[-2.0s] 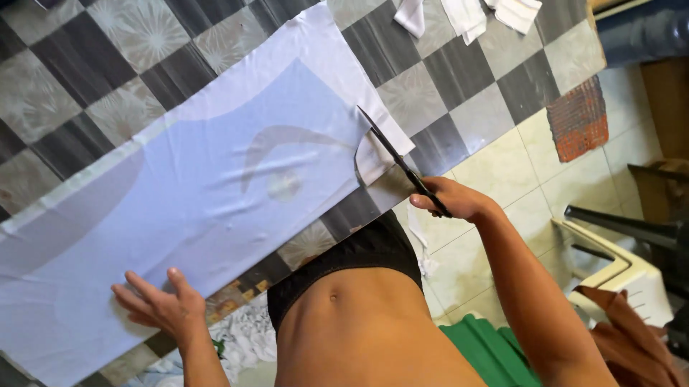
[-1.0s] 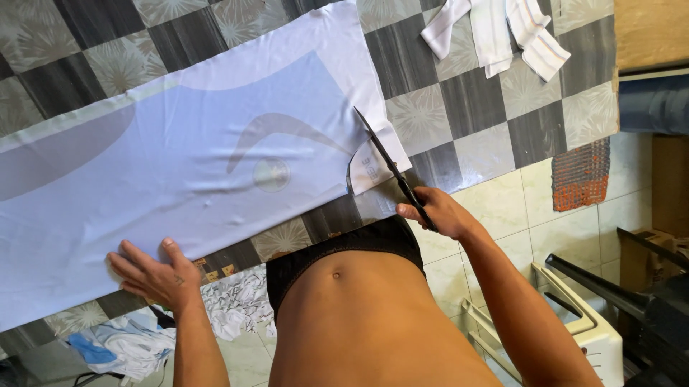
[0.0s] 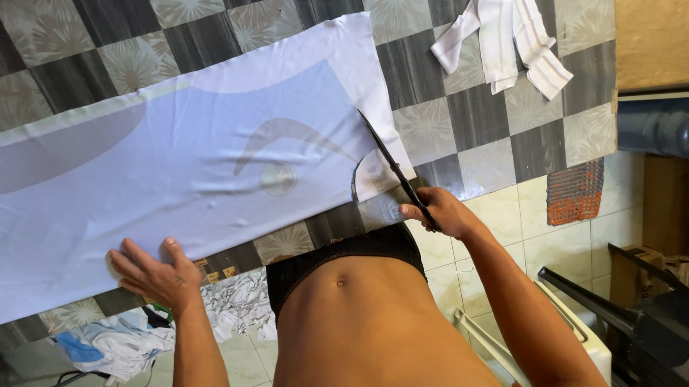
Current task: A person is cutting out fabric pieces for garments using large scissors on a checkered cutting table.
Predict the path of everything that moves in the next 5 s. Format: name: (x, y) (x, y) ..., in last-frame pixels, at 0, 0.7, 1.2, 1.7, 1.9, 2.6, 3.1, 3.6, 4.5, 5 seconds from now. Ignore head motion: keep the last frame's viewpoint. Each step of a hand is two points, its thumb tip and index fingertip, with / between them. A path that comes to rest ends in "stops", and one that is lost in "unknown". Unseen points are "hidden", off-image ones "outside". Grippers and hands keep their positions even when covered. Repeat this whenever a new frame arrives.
large black scissors: (396, 170) (388, 155) (382, 145) (378, 137) (372, 129) (363, 112) (356, 97) (350, 88) (371, 205) (389, 213)
pale blue printed fabric panel: (192, 174) (191, 173) (193, 172) (189, 173) (190, 173) (189, 173) (190, 171) (187, 172) (114, 184) (101, 199)
left hand: (168, 240)/(126, 241) (167, 240)/(127, 241) (168, 239)/(127, 240) (168, 240)/(127, 241) (167, 240)/(127, 241) (167, 239)/(127, 240) (168, 240)/(129, 240) (169, 241)/(128, 240) (33, 202)/outside (313, 217)/(290, 186)
right hand: (398, 207)/(421, 215) (391, 195)/(410, 201) (381, 186)/(406, 193) (376, 177)/(410, 182) (371, 169)/(402, 176) (364, 150)/(388, 162) (356, 135)/(389, 145) (350, 126)/(380, 136) (375, 244)/(397, 245) (402, 246)/(423, 242)

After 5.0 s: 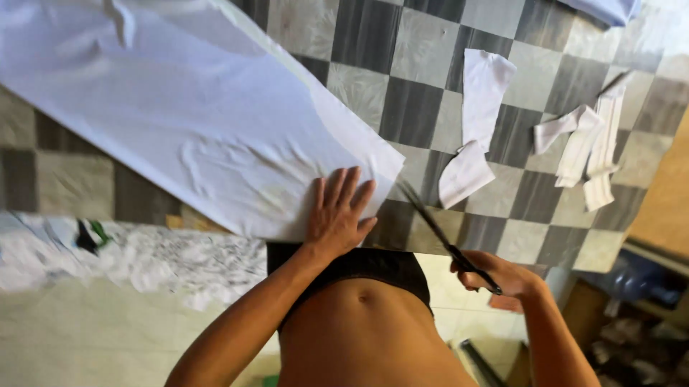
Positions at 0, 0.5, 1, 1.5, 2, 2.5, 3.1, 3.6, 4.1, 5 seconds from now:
large black scissors: (447, 243) (446, 215) (445, 209) (441, 206) (432, 203) (413, 197) (401, 194) (392, 189) (378, 179) (375, 191)
pale blue printed fabric panel: (188, 108) (244, 157) (252, 166) (258, 169) (257, 170) (245, 169) (234, 156) (206, 141) (193, 138) (176, 121)
left hand: (372, 217)/(371, 181) (396, 214)/(377, 185) (397, 213)/(373, 183) (398, 213)/(370, 183) (400, 212)/(363, 183) (400, 214)/(361, 183) (404, 215)/(362, 183) (406, 217)/(364, 184) (397, 216)/(363, 183) (249, 189)/(211, 162)
right hand: (456, 277)/(464, 280) (462, 254)/(467, 243) (460, 243)/(467, 231) (460, 243)/(469, 230) (449, 241)/(462, 231) (428, 236)/(444, 229) (408, 234)/(429, 231) (397, 228)/(420, 229) (390, 214)/(406, 217) (375, 233)/(395, 233)

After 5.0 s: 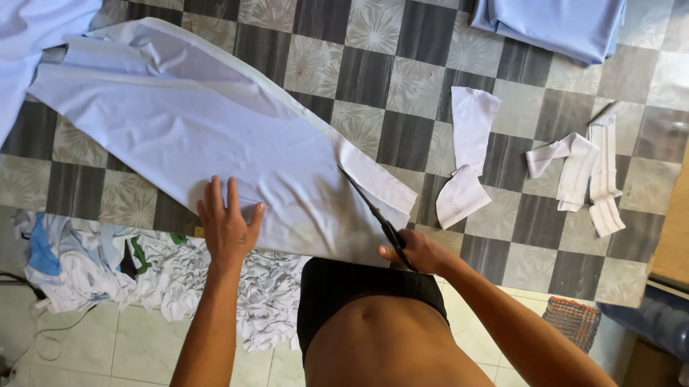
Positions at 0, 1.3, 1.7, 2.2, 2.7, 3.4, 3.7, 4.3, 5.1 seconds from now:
large black scissors: (376, 213) (346, 198) (340, 191) (337, 183) (381, 210) (481, 262) (431, 259) (409, 274) (428, 249)
pale blue printed fabric panel: (210, 145) (218, 133) (217, 135) (218, 136) (216, 135) (216, 131) (217, 133) (258, 119) (257, 132)
wide tapered white fabric scrap: (472, 124) (472, 124) (472, 124) (472, 124) (472, 124) (474, 131) (503, 175) stops
quarter-circle white fabric scrap: (461, 199) (461, 199) (461, 199) (461, 199) (461, 199) (463, 207) (561, 242) stops
small folded white fabric scrap: hidden hidden hidden hidden (350, 150) (503, 203) (495, 209) stops
left hand: (263, 205)/(233, 179) (257, 204)/(227, 178) (257, 205)/(227, 178) (257, 205)/(227, 178) (270, 202)/(246, 169) (297, 192)/(279, 156) (308, 159)/(292, 122) (296, 106)/(278, 73) (261, 134)/(231, 98)
right hand: (374, 251)/(396, 255) (334, 230)/(354, 244) (324, 221)/(343, 238) (319, 210)/(337, 228) (366, 244)/(385, 258) (452, 281)/(463, 308) (409, 290)/(430, 304) (391, 303)/(413, 309) (418, 288)/(436, 290)

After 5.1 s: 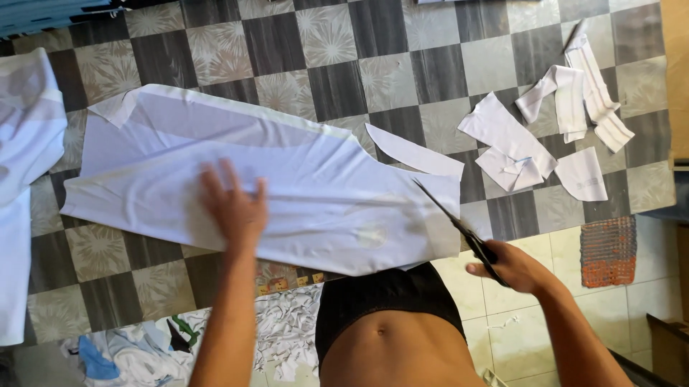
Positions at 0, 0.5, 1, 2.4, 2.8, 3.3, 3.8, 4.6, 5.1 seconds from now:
large black scissors: (460, 227) (470, 172) (464, 169) (449, 179) (409, 158) (397, 158) (397, 154) stops
pale blue printed fabric panel: (258, 183) (274, 183) (279, 183) (272, 182) (264, 186) (261, 187) (252, 185) (259, 181) (267, 185)
long curved white fabric strip: (415, 155) (428, 137) (426, 137) (416, 130) stops
left hand: (262, 183)/(223, 161) (340, 145)/(339, 128) (338, 138)/(342, 135) (347, 196)/(312, 181) (350, 193)/(313, 179) (349, 192)/(312, 179) (350, 192)/(313, 179) (371, 184)/(336, 164) (372, 184)/(336, 163)
right hand: (466, 268)/(483, 263) (472, 212)/(492, 215) (469, 208)/(488, 209) (460, 202)/(471, 200) (423, 182)/(441, 176) (411, 187)/(433, 171) (415, 186)/(437, 168) (418, 177)/(438, 172) (415, 176)/(436, 168)

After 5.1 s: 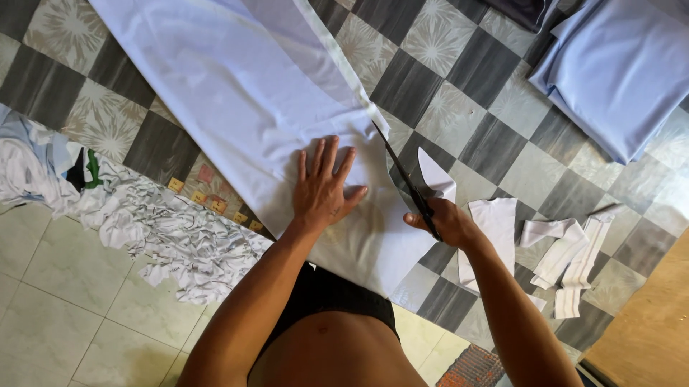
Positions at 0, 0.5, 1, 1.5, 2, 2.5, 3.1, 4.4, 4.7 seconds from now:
large black scissors: (407, 182) (407, 179) (401, 170) (400, 167) (391, 156) (382, 145) (374, 134) (366, 103) (370, 107)
pale blue printed fabric panel: (280, 113) (282, 112) (282, 117) (282, 117) (278, 113) (273, 111) (269, 110) (261, 102) (258, 96)
left hand: (366, 189)/(352, 147) (366, 190)/(352, 147) (368, 190)/(352, 148) (368, 198)/(353, 146) (371, 208)/(361, 146) (370, 206)/(361, 146) (369, 205)/(360, 146) (370, 206)/(359, 145) (365, 187)/(350, 139)
right hand: (404, 213)/(425, 220) (400, 213)/(420, 221) (398, 206)/(418, 214) (395, 203)/(414, 211) (387, 190)/(406, 200) (380, 179)/(400, 188) (371, 169)/(394, 182) (378, 144)/(391, 142) (367, 142)/(394, 159)

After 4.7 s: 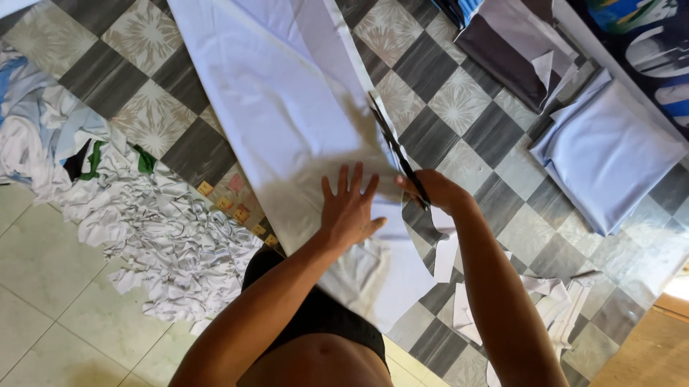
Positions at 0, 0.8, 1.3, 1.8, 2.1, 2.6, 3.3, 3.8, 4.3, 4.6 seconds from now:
large black scissors: (397, 151) (389, 152) (388, 143) (385, 135) (382, 127) (379, 122) (379, 127) (381, 132) (380, 131) (379, 126)
pale blue printed fabric panel: (301, 124) (297, 128) (297, 127) (297, 125) (296, 123) (293, 119) (296, 125) (291, 118) (286, 110) (283, 104)
left hand: (381, 220)/(375, 175) (306, 132)/(291, 92) (307, 133)/(291, 92) (306, 133)/(292, 92) (306, 134)/(291, 93) (306, 130)/(289, 89) outside unknown
right hand: (390, 180)/(410, 199) (380, 184)/(402, 196) (379, 175)/(398, 186) (377, 167)/(395, 178) (375, 160)/(393, 172) (370, 156)/(393, 166) (377, 164)/(399, 165) (374, 166)/(400, 165) (376, 167)/(400, 165) (381, 162)/(391, 161)

